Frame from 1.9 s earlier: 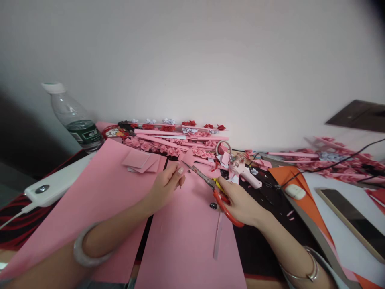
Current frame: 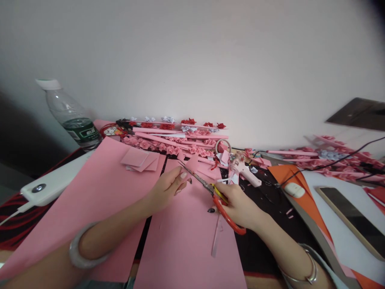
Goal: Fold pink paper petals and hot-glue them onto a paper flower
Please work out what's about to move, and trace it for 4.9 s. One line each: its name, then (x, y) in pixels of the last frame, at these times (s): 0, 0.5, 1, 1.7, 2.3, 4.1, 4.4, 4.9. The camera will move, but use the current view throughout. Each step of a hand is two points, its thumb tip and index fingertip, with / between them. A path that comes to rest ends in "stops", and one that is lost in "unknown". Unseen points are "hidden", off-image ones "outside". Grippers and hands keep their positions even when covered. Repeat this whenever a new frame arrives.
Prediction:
red and yellow handled scissors: (214, 191) (227, 176) (269, 160) (262, 162) (269, 166) stops
rolled pink paper cone: (188, 166) (187, 171) (189, 177) (193, 185) (195, 189) (202, 199) (204, 202) (206, 205)
left hand: (186, 173)/(182, 184) (186, 173)/(179, 185) (190, 179)/(196, 175) (191, 187)/(190, 189) (195, 192)/(192, 193) (198, 189)/(205, 212) (206, 194)/(208, 219) (208, 199)/(201, 223)
right hand: (210, 204)/(222, 201) (224, 185)/(237, 188) (268, 163)/(272, 159) (268, 164)/(264, 156) (235, 180)/(234, 179) (213, 207)/(197, 193) (212, 206)/(200, 197) (216, 212)/(203, 202)

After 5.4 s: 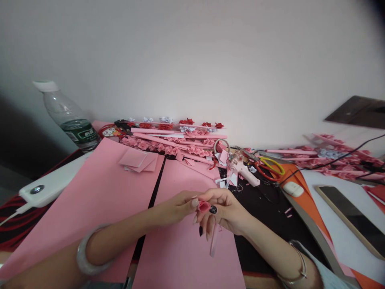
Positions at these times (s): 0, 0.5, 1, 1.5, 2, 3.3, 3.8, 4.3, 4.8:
rolled pink paper cone: (203, 206) (203, 209) (204, 214) (203, 215) (203, 217) (197, 194) (198, 193) (205, 170) (179, 167)
left hand: (204, 200)/(196, 220) (205, 204)/(198, 224) (207, 209)/(202, 229) (209, 216)/(201, 229) (209, 219)/(205, 231) (199, 196)/(190, 194) (196, 196)/(195, 188) (189, 175)/(186, 155) (183, 167)/(190, 170)
right hand: (213, 208)/(198, 201) (213, 214)/(198, 204) (204, 217)/(202, 209) (205, 217)/(202, 211) (204, 219)/(200, 212) (204, 199)/(196, 191) (209, 196)/(198, 189) (218, 180)/(217, 177) (218, 184)/(216, 187)

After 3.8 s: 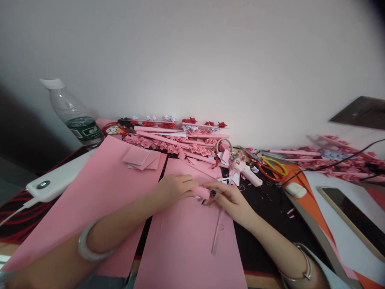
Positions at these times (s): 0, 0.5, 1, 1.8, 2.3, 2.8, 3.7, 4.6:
rolled pink paper cone: (201, 191) (209, 168) (182, 165) (200, 157) (202, 158) (202, 158) (202, 158) hidden
small stack of pink paper squares: (135, 156) (135, 156) (135, 156) (135, 156) (135, 156) (135, 156) hidden (219, 177)
left hand: (199, 195)/(198, 187) (192, 174)/(189, 154) (186, 166)/(192, 168) (193, 170)/(196, 172) unknown
right hand: (212, 194)/(201, 188) (221, 179)/(220, 177) (221, 183)/(218, 186) (235, 174)/(230, 184) (234, 175)/(229, 184) (231, 176)/(227, 184) (229, 178)/(226, 186) (217, 180)/(217, 188)

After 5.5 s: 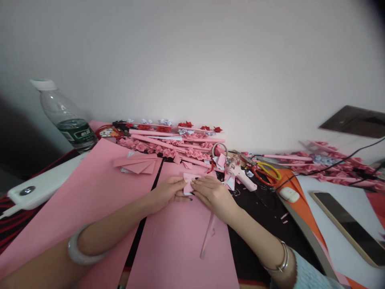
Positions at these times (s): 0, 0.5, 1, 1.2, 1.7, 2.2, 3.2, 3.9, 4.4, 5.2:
small stack of pink paper squares: (190, 183) (192, 184) (192, 186) (191, 186) (191, 188) (190, 184) (177, 175) stops
single pink paper square: hidden hidden hidden hidden hidden (195, 176) (192, 197) (190, 203) (189, 205) (191, 198)
left hand: (191, 181)/(196, 181) (195, 189)/(199, 190) (194, 195)/(200, 190) stops
right hand: (194, 191)/(188, 186) (199, 191)/(190, 189) (202, 193)/(190, 189) (199, 194)/(190, 189) (198, 194)/(191, 190) (205, 187)/(198, 185) (190, 208)/(197, 206) (191, 209)/(195, 208) (194, 208)/(192, 207) (198, 200)/(199, 200)

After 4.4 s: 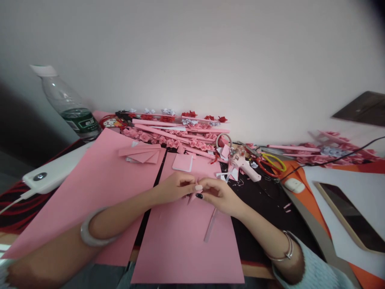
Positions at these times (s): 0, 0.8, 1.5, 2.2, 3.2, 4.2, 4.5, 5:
single pink paper square: (194, 193) (196, 186) (198, 185) (202, 176) (198, 191) (202, 194) stops
left hand: (202, 187)/(189, 196) (199, 182)/(201, 189) (204, 200)/(195, 190) (196, 173)/(190, 176) (203, 203)/(197, 191) (205, 203)/(197, 196) (206, 202)/(197, 197) (204, 205)/(198, 201)
right hand: (199, 195)/(197, 194) (203, 187)/(204, 187) (197, 197)/(202, 193) (210, 177)/(219, 189) (198, 201)/(206, 200) (204, 196)/(209, 201) (207, 194)/(210, 201) (209, 195)/(214, 207)

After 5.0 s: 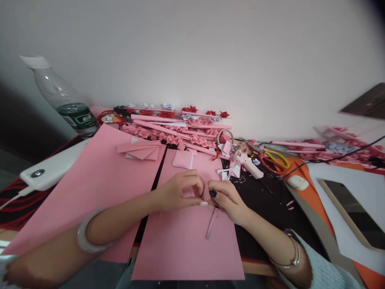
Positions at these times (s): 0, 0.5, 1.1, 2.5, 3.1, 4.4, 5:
single pink paper square: (205, 192) (203, 192) (203, 191) (203, 194) (207, 177) (202, 180) (198, 188)
left hand: (205, 202)/(199, 199) (205, 203)/(200, 199) (205, 203)/(199, 198) (205, 208)/(200, 201) (198, 175)/(191, 167) (199, 179)/(190, 192) (204, 182)/(195, 197)
right hand: (211, 192)/(215, 204) (207, 196)/(213, 204) (205, 194)/(214, 202) (206, 198)/(210, 205) (215, 180)/(219, 192) (210, 176)/(218, 184) (196, 200)/(198, 197)

